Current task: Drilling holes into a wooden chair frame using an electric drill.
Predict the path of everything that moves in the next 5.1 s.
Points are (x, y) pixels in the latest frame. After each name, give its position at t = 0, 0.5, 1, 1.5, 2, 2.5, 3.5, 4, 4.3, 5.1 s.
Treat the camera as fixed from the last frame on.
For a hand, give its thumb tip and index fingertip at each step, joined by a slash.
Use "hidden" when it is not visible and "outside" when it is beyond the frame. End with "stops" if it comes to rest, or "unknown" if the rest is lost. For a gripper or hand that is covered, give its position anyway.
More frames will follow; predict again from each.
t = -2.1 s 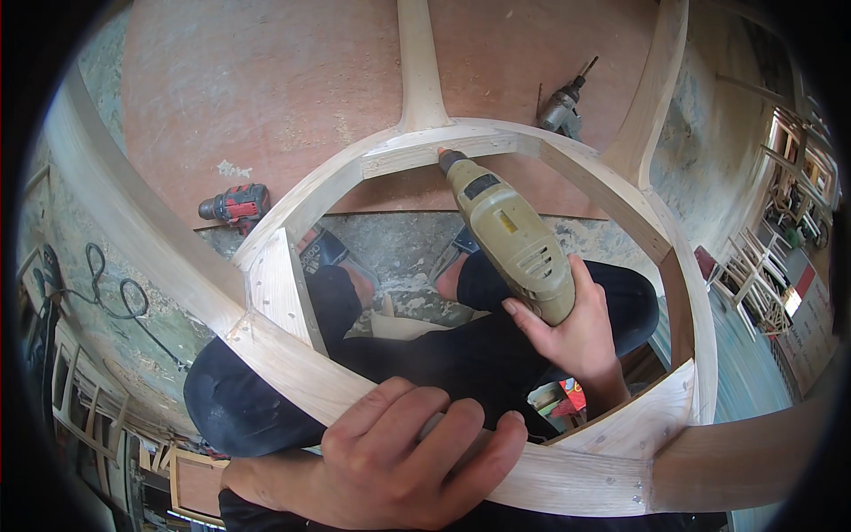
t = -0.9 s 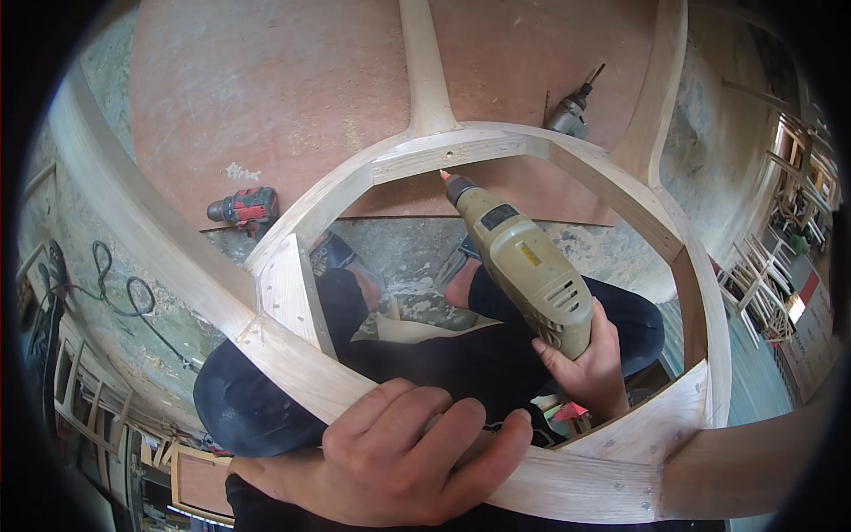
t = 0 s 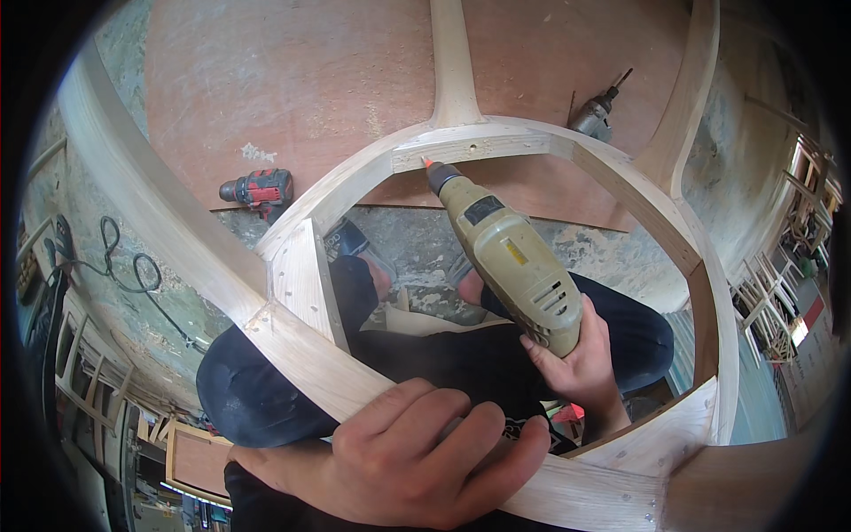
olive-green electric drill: (511, 258) (477, 272) (484, 269) (492, 259) (512, 242) (515, 234) (511, 228) (512, 226) (513, 225) (514, 217)
left hand: (495, 438)/(535, 428) (489, 444)/(534, 421) (492, 448)/(537, 424) (493, 440)/(532, 420) (489, 439)/(521, 419) (493, 435)/(521, 421) (487, 435)/(513, 419) (486, 433)/(516, 416) unknown
right hand: (523, 339)/(545, 293) (474, 361)/(528, 323) (483, 354)/(533, 317) (489, 340)/(536, 308) (508, 325)/(537, 279) (509, 317)/(537, 268) (511, 311)/(539, 257) (513, 305)/(542, 267) (514, 304)/(543, 262) (517, 299)/(540, 244)

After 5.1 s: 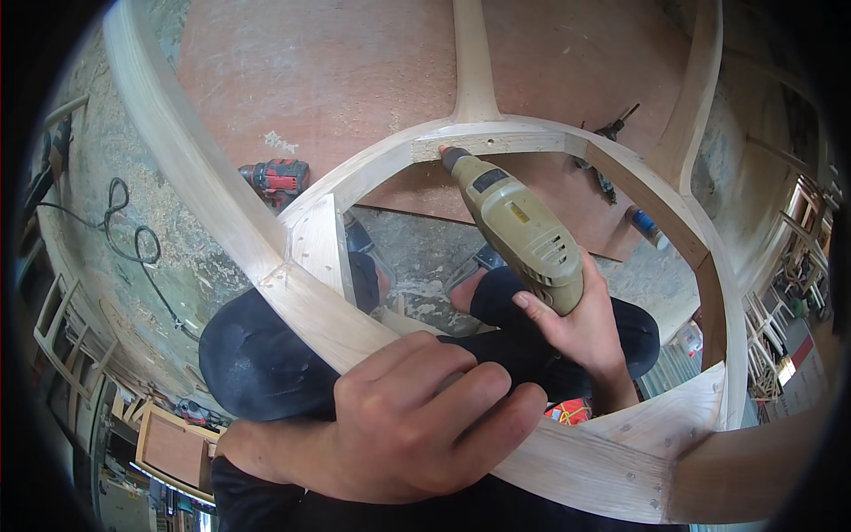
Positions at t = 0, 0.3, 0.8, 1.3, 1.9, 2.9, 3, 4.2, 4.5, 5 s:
olive-green electric drill: (521, 223) (523, 221) (526, 220) (554, 258) (542, 258) (549, 253) (547, 253) (532, 256) (532, 253) (536, 249)
wooden chair frame: (495, 285) (500, 283) (508, 296) (522, 326) (496, 324) (496, 292) (494, 289) (492, 271) stops
left hand: (489, 413)/(520, 394) (493, 412)/(520, 388) (497, 425)/(527, 366) (434, 397)/(448, 373) (423, 417)/(418, 372) (448, 425)/(435, 379) (449, 429)/(438, 384) (428, 421)/(462, 400) (430, 421)/(462, 402) (434, 413)/(464, 400)
right hand: (518, 300)/(543, 252) (519, 297)/(545, 248) (532, 301)/(559, 257) (530, 315)/(572, 270) (531, 329)/(565, 298) (534, 321)/(562, 291) (533, 323)/(561, 293) (512, 330)/(543, 299) (512, 326)/(545, 299) (519, 322)/(550, 289)

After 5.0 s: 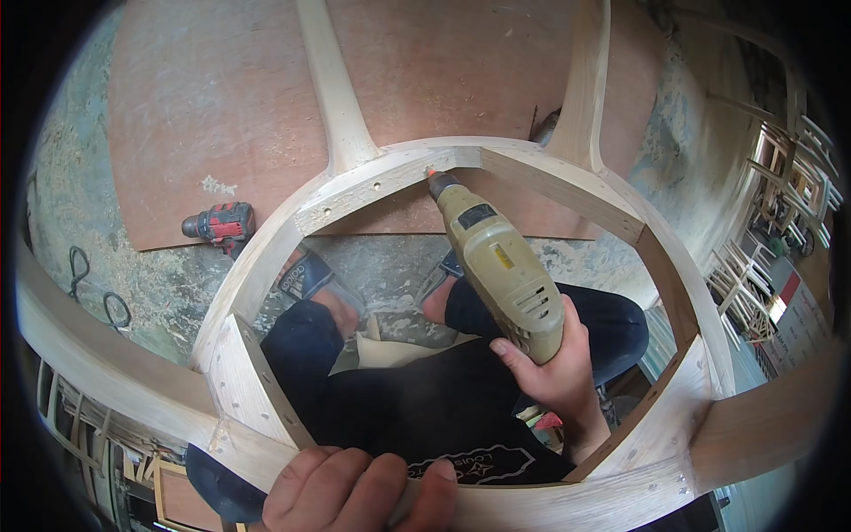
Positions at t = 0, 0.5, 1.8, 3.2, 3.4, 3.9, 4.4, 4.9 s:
olive-green electric drill: (501, 263) (505, 259) (505, 252) (519, 260) (526, 284) (504, 323) (514, 329) (496, 295)
wooden chair frame: (455, 319) (451, 319) (444, 321) (462, 384) (496, 374) (501, 390) (434, 310) (472, 475)
left hand: (419, 475)/(444, 468) (420, 476)/(448, 467) (430, 483)/(456, 465) (427, 469)/(455, 447) (372, 455)/(388, 430) (387, 457)/(390, 435) (115, 483)/(60, 383) outside/(233, 467)
right hand: (494, 345)/(522, 303) (498, 338)/(525, 300) (498, 326)/(528, 296) (524, 341)/(553, 299) (529, 383)/(543, 349) (501, 386)/(517, 350) (502, 374)/(522, 341) (499, 379)/(512, 345)

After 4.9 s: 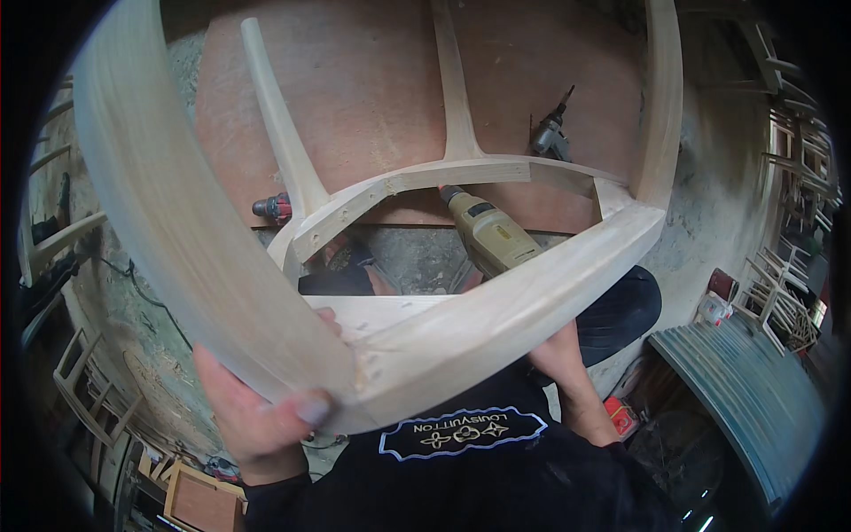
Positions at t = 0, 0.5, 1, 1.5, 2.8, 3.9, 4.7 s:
olive-green electric drill: (496, 239) (467, 243) (479, 235) (479, 236) (449, 245) (457, 243) (480, 229)
wooden chair frame: (432, 246) (428, 246) (396, 260) (421, 252) (419, 242) stops
left hand: (311, 402)/(258, 272) (399, 466)/(290, 299) (426, 364)/(419, 352) (413, 363)/(411, 311) (399, 347)/(400, 323) (408, 372)/(392, 318) (408, 363)/(397, 318)
right hand: (508, 319)/(517, 287) (477, 311)/(500, 258) (494, 323)/(511, 285) (492, 299)/(513, 272) (447, 306)/(485, 281) (452, 304)/(487, 279) (486, 288)/(504, 266)

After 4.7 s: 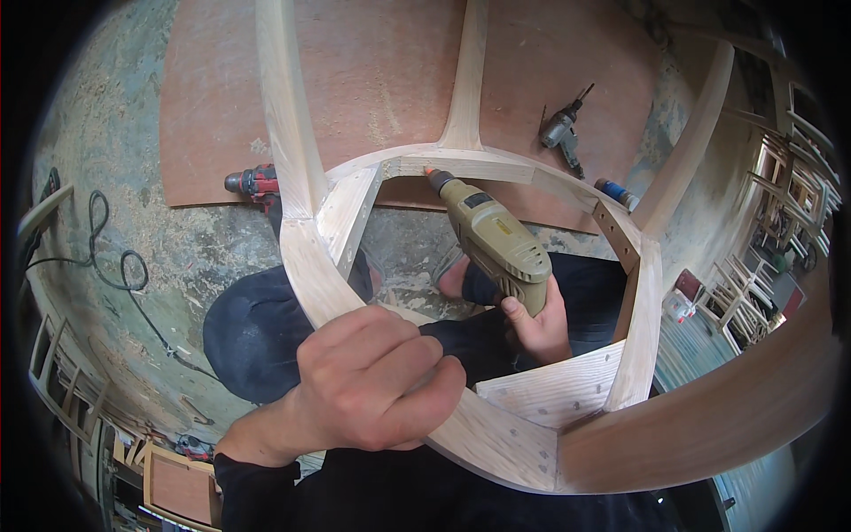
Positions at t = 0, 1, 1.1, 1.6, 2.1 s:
left hand: (459, 413)/(446, 365) (433, 401)/(446, 368) (428, 400)/(447, 369) (453, 408)/(443, 367) (456, 414)/(444, 368)
right hand: (498, 300)/(514, 274) (481, 294)/(502, 270) stops

